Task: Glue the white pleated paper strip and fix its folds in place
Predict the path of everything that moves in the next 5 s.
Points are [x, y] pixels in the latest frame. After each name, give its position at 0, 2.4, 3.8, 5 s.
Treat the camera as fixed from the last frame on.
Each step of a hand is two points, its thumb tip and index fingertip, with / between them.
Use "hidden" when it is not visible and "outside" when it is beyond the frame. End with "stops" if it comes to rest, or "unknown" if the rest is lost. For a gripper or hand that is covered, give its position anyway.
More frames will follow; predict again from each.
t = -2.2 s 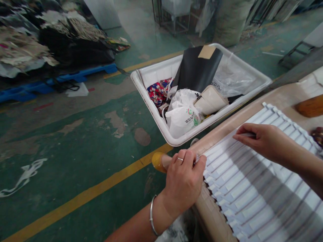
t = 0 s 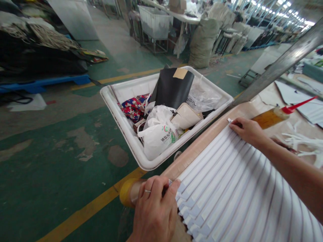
right hand: [230, 126]/[231, 128] outside unknown

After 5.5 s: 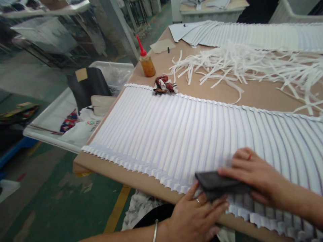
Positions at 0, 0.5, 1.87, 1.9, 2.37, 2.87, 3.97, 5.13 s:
dark folded leather piece: [220, 184] [209, 118] [141, 151] [145, 137] [123, 161] [110, 138] [127, 92] [218, 142]
left hand: [223, 234]/[232, 212] [209, 227]/[216, 206] [145, 183]/[141, 168] [145, 183]/[142, 168] [123, 175]/[123, 162] [109, 172]/[110, 157] [109, 169]/[110, 157] [169, 194]/[176, 180]
right hand: [236, 166]/[225, 164] [212, 129]/[214, 131] [153, 148]/[138, 150] [156, 135]/[143, 135] [137, 148]/[121, 151] [124, 133]/[104, 135] [130, 92]/[127, 91] [212, 165]/[210, 165]

